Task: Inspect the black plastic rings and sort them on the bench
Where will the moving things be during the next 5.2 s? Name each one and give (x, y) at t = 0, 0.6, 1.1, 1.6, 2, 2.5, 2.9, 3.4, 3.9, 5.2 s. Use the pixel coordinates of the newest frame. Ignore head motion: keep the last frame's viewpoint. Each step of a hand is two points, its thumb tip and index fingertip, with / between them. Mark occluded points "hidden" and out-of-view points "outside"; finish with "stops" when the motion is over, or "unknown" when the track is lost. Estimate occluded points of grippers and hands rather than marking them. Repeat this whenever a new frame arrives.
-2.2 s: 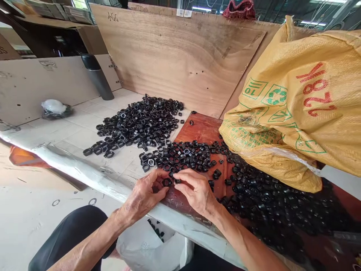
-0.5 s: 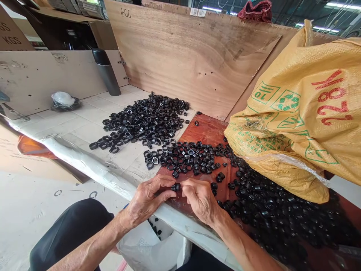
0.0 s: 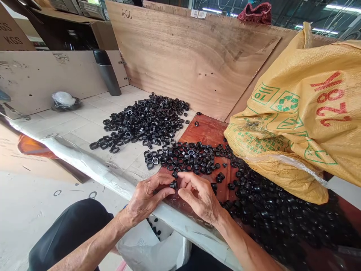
black plastic ring nut: (173, 184) (172, 237) hidden hidden hidden hidden hidden hidden hidden hidden
black threaded plastic ring: (176, 184) (174, 237) hidden hidden hidden hidden hidden hidden hidden hidden
black plastic ring nut: hidden hidden (173, 178) (177, 179) (177, 180) (178, 179) (177, 179) (180, 181) (177, 179) hidden
black threaded plastic ring: hidden hidden (187, 184) (182, 182) (187, 178) (184, 178) (181, 180) (183, 181) (181, 180) hidden
left hand: (173, 190)/(174, 183) (172, 236)/(177, 226) (174, 179)/(177, 177) (179, 179)/(177, 176) (179, 185)/(178, 178) (178, 184)/(176, 185) (179, 184)/(179, 173) (180, 186)/(181, 177) (179, 184)/(179, 175) (178, 178)/(184, 179)
right hand: (179, 190)/(179, 194) (185, 185)/(188, 190) (187, 187)/(181, 182) (181, 186)/(179, 179) (186, 180)/(185, 175) (185, 183)/(184, 175) (184, 184)/(181, 179) (183, 185)/(180, 174) (184, 183)/(184, 194) (199, 187)/(198, 186)

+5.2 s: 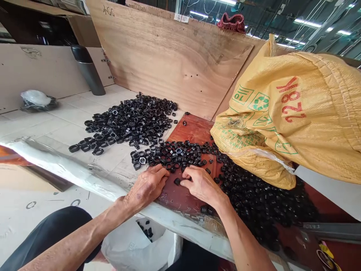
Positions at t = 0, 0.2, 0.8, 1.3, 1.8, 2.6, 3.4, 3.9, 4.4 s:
black threaded plastic ring: hidden hidden hidden (175, 174) (172, 176) (167, 178) (166, 181) (167, 182) hidden
left hand: (165, 176)/(171, 177) (162, 184)/(167, 178) (157, 183)/(162, 175) (163, 183)/(165, 172) (160, 181)/(164, 169) (164, 186)/(165, 178) (163, 184)/(164, 177) (164, 186)/(166, 180) unknown
right hand: (186, 183)/(184, 182) (180, 182)/(175, 177) (182, 183)/(179, 180) (175, 179)/(174, 173) (170, 180)/(172, 172) (166, 183)/(167, 178) (162, 188)/(163, 184) (167, 184)/(167, 182) (164, 200)/(161, 193)

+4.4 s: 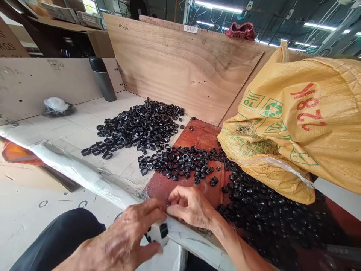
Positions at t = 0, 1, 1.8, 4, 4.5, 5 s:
black plastic ring nut: hidden hidden (162, 175) hidden (173, 184) (174, 186)
right hand: (172, 208)/(169, 200) (173, 201)/(169, 201) (170, 210)/(160, 215) unknown

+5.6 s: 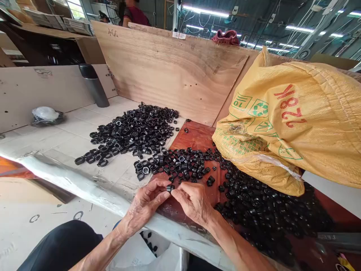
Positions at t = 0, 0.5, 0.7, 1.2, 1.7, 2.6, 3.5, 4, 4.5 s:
black plastic ring nut: (169, 188) (169, 189) (169, 189) (169, 190) (161, 218) hidden hidden hidden hidden
black plastic ring nut: hidden hidden hidden hidden hidden (151, 190) (169, 185) (169, 187) (169, 189)
left hand: (170, 191)/(171, 184) (171, 192)/(173, 186) (169, 190)/(172, 186) (169, 192)/(172, 187) (155, 227)/(167, 214) (152, 191)/(157, 187) (170, 188)/(169, 183) (172, 191)/(171, 185) (172, 192)/(171, 186)
right hand: (174, 191)/(176, 198) (176, 189)/(174, 194) (173, 193)/(171, 189) (173, 192)/(172, 193) (163, 219)/(165, 216) (173, 194)/(169, 187) (177, 189)/(171, 184) (172, 191)/(173, 183) (175, 189)/(180, 202)

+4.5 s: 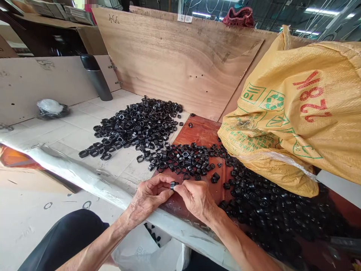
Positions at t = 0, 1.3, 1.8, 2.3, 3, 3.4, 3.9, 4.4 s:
pile of black plastic rings: (180, 160) (180, 160) (180, 160) (180, 160) (180, 160) (179, 160) (177, 160) (181, 171)
left hand: (175, 189)/(175, 182) (154, 173)/(153, 166) (160, 181)/(165, 178) (165, 183)/(167, 179) (166, 183)/(166, 175) (167, 181)/(160, 167) (172, 195)/(171, 156) (171, 195)/(170, 160)
right hand: (178, 185)/(184, 199) (189, 179)/(190, 173) (189, 185)/(185, 179) (217, 178)/(217, 173) (204, 215)/(215, 182) (184, 185)/(193, 164) (180, 172)/(186, 155) (183, 150)/(187, 139)

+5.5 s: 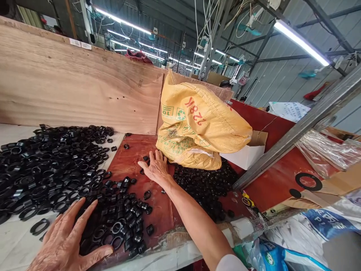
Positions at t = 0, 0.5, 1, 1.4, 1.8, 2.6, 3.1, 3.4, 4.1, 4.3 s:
pile of black plastic rings: (116, 216) (117, 217) (123, 220) (109, 221) (86, 217) stops
black threaded plastic ring: hidden hidden hidden hidden hidden hidden (106, 216) (111, 218) (99, 237) (98, 238)
right hand: (139, 163)/(151, 154) (110, 189)/(117, 175) (108, 207)/(109, 196) (134, 248)/(129, 221) (133, 221)/(135, 214) (143, 240)/(139, 241) (106, 216)/(109, 211) (109, 223)/(113, 216) (97, 244)/(100, 230) (97, 243)/(101, 236)

